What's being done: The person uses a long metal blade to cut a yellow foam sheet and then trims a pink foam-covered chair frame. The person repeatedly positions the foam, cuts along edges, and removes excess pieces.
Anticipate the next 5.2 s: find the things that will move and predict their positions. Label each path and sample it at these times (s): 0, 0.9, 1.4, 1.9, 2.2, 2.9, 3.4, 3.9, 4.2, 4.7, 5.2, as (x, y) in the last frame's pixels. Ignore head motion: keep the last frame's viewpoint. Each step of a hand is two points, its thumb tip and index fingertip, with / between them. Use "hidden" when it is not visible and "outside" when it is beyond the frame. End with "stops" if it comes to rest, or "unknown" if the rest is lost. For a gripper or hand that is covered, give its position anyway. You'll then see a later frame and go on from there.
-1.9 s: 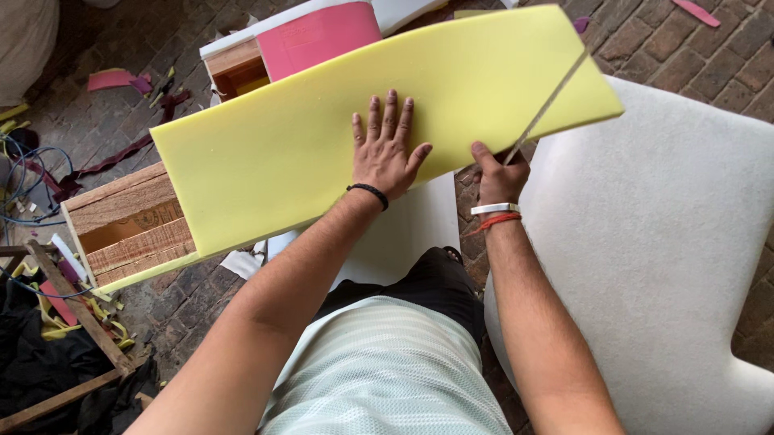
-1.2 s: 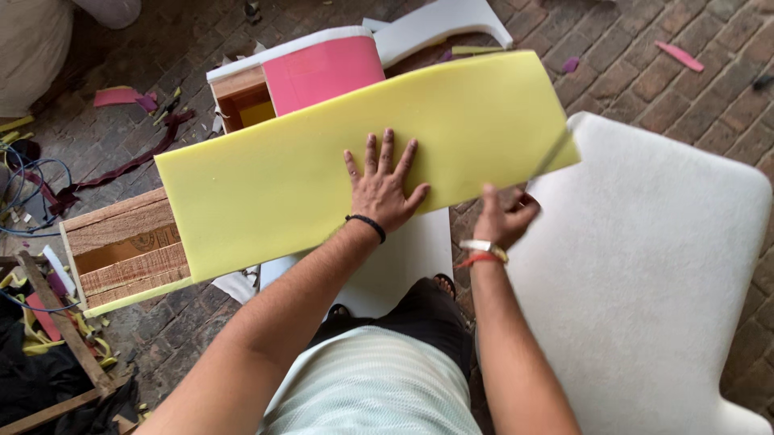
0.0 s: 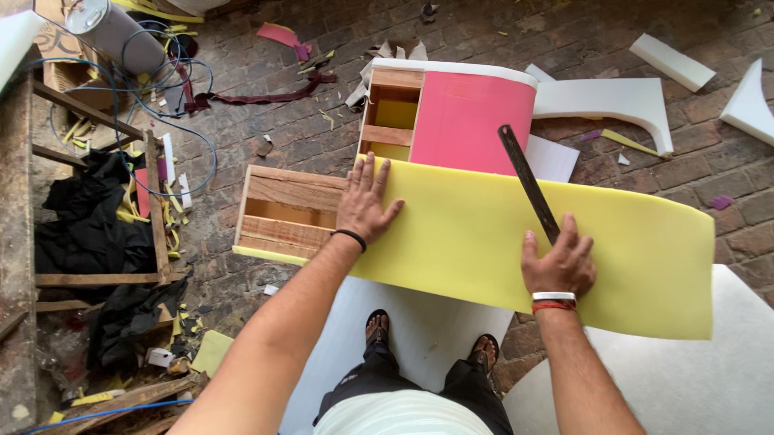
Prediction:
long metal blade: (530, 185) (505, 179) (448, 201) (630, 296) (743, 327) (624, 358) (678, 377) (748, 331) outside (717, 260) (671, 172)
large yellow foam sheet: (522, 244) (519, 243) (512, 257) (518, 264) (519, 271) (505, 267) (485, 256) (485, 267) (488, 262) (493, 222) (494, 193)
small square yellow foam offcut: hidden hidden hidden hidden hidden outside outside (723, 303) outside (677, 261) (677, 261)
left hand: (404, 196)/(386, 154) (417, 250)/(396, 202) (410, 236)/(394, 188) (444, 235)/(408, 191) (600, 313)/(606, 263) (610, 305)/(615, 260) (612, 296)/(617, 251) (603, 307)/(608, 263) (606, 303)/(612, 258) (619, 260)/(626, 215) (522, 226)/(500, 184)
right hand: (532, 237)/(572, 216) (499, 239)/(541, 215) (451, 254)/(496, 226) (593, 350)/(604, 333) (676, 364)/(701, 351) outside/(630, 417) (627, 427)/(619, 432) (715, 327)/(700, 325) outside (645, 296)/(642, 302) (622, 223)/(619, 224)

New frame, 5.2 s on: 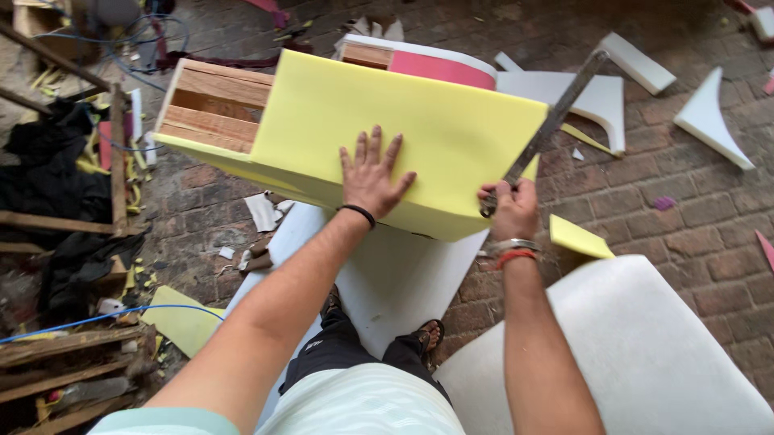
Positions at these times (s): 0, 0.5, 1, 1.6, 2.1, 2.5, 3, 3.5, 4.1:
long metal blade: (547, 129) (461, 67) (464, 89) (419, 81) (425, 96) (423, 99) (524, 87) (550, 119) hidden
large yellow foam sheet: (397, 140) (412, 143) (414, 140) (411, 154) (413, 157) (416, 160) (395, 143) (382, 143) (389, 144)
left hand: (419, 173)/(404, 132) (367, 152)/(356, 116) (335, 137)/(319, 94) (338, 132)/(326, 82) (339, 131)/(327, 85) (347, 125)/(328, 83) (395, 135)/(389, 96) (380, 127)/(373, 92) (378, 125)/(371, 90)
right hand: (505, 176)/(504, 177) (447, 129)/(446, 136) (457, 137)/(454, 143) (410, 135)/(410, 141) (413, 136)/(410, 142) (411, 136)/(407, 142) (500, 133)/(498, 135) (532, 156)/(529, 160) (489, 179)/(482, 178)

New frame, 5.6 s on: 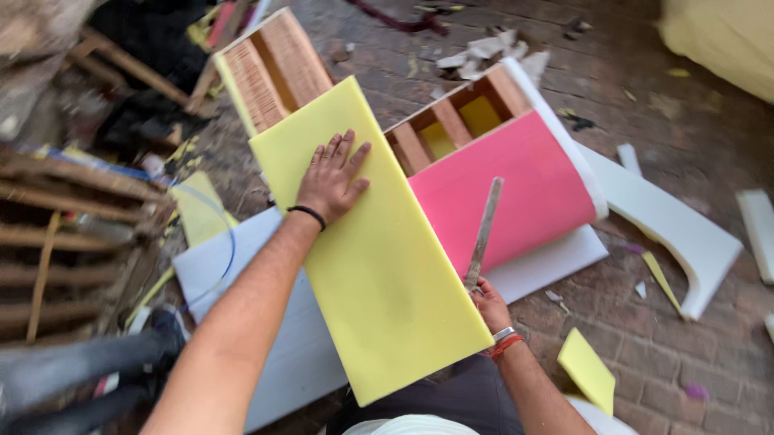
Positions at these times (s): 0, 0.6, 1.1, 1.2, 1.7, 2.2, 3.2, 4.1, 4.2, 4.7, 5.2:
long metal blade: (484, 236) (472, 208) (490, 210) (495, 213) (480, 224) (463, 210) hidden outside outside (350, 60) (417, 89)
large yellow foam sheet: (369, 248) (316, 242) (281, 259) (274, 263) (277, 264) (328, 232) (387, 116) outside outside outside outside
pink foam-covered wooden chair frame: (484, 193) (484, 193) (484, 193) (484, 193) (484, 193) (484, 193) (512, 128) (340, 68) (318, 57) (270, 76) (316, 54)
left hand: (369, 178)/(366, 139) (359, 217)/(311, 198) (313, 239)/(270, 223) (307, 245)/(262, 233) (309, 244)/(266, 237) (289, 287)/(265, 276) (309, 227)/(337, 188) (98, 9)/outside (80, 10)/outside outside outside
right hand: (464, 284)/(463, 273) (497, 265)/(489, 256) (513, 266)/(508, 259) (515, 268)/(510, 261) (501, 275)/(509, 277) (474, 268)/(462, 266) (440, 178)/(436, 167) (288, 15)/(283, 14) (273, 9)/(269, 8) (341, 100)/(339, 102) (411, 113)/(411, 113)

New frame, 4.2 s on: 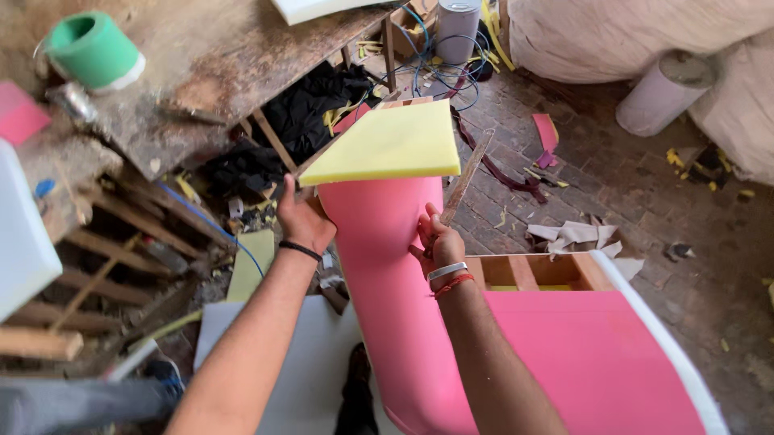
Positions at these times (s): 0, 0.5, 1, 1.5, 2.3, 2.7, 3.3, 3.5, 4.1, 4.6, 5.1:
long metal blade: (467, 176) (471, 253) (524, 300) (527, 282) (444, 285) (529, 240) (544, 238) (548, 245) (542, 424) outside (729, 423)
large yellow foam sheet: (389, 145) (367, 129) (408, 51) (438, 20) (508, 44) (621, 60) (669, 83) (677, 84) (670, 112) (747, 160) outside
pink foam-covered wooden chair frame: (484, 332) (409, 275) (461, 256) (461, 228) (440, 214) (472, 197) (514, 203) (518, 203) (512, 223) (641, 238) (668, 214)
left hand: (285, 179)/(320, 166) (269, 136)/(316, 139) (373, 153)/(365, 140) (408, 194)/(396, 192) (405, 152)/(402, 157) (473, 179)/(454, 149) (480, 190)/(464, 171) (490, 192)/(476, 178) (460, 185)/(464, 204) (573, 186)/(566, 208) (623, 170)/(629, 170)
right hand: (435, 214)/(428, 203) (450, 286)/(445, 282) (512, 324)/(509, 318) (525, 304)/(524, 300) (437, 329)/(446, 321) (508, 274)/(506, 277) (530, 275)/(533, 273) (538, 283)/(540, 278) (514, 388)/(526, 402) (660, 416)/(667, 427) (695, 392)/(725, 413)

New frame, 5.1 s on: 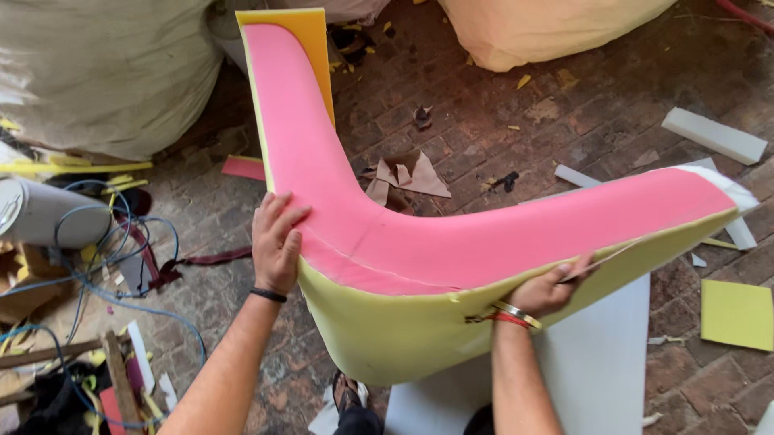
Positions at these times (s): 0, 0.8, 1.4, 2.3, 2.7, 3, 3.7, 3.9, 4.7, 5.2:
long metal blade: (607, 259) (551, 100) (350, 174) (528, 186) (652, 193) (588, 201) (642, 228) (633, 234) (604, 250) (558, 306)
large yellow foam sheet: (307, 42) (181, 79) (210, 125) (213, 74) (316, 255) (286, 235) (301, 241) (338, 244) (601, 403) (555, 414)
pink foam-covered wooden chair frame: (381, 260) (460, 209) (397, 206) (546, 172) (666, 212) (617, 198) (619, 186) (640, 176) (699, 227) (675, 220)
left hand: (299, 228)/(304, 210) (375, 285)/(370, 256) (176, 155)/(206, 161) (180, 116)/(204, 121) (294, 287)/(320, 284) (270, 280)/(300, 280) (279, 249)/(312, 252) (308, 266)/(343, 266) (517, 333)/(512, 325) (494, 367)/(516, 345)
right hand: (569, 266)/(595, 251) (559, 158)/(563, 143) (373, 227)/(371, 203) (542, 216)/(544, 204) (651, 246)/(645, 246) (601, 224)/(594, 212) (639, 232)/(646, 226) (722, 207)/(698, 180) (679, 276)/(683, 268) (598, 284)/(581, 284)

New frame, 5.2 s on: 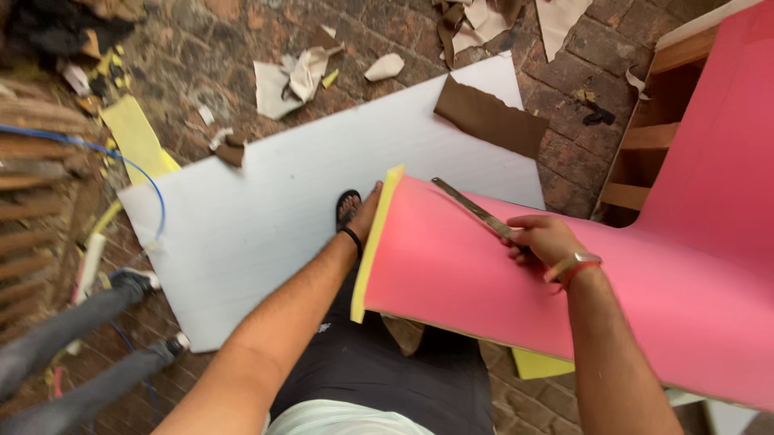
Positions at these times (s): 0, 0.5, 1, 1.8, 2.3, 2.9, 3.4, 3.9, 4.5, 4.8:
long metal blade: (474, 209) (449, 195) (429, 187) (426, 185) (424, 188) (429, 192) (426, 194) (423, 192) (433, 201) (426, 196)
large yellow foam sheet: (376, 242) (346, 233) (347, 249) (339, 245) (336, 245) (337, 242) (338, 242) (340, 236) (342, 228) (339, 228)
pink foam-covered wooden chair frame: (629, 272) (576, 258) (542, 257) (532, 263) stops
left hand: (384, 177)/(417, 191) (390, 169)/(414, 181) (396, 173)/(413, 183) (395, 179)/(393, 177) (392, 179)/(393, 177) (393, 178)/(393, 174) (392, 179)/(391, 173) (386, 182)/(378, 178) stops
right hand: (516, 232)/(508, 221) (477, 204)/(466, 202) (452, 192)/(443, 193) (448, 194)/(439, 193) (449, 198)/(439, 195) (455, 199)/(444, 201) (456, 202)/(444, 202) (454, 203)/(442, 203) (473, 216)/(456, 214) (462, 208)/(445, 205)

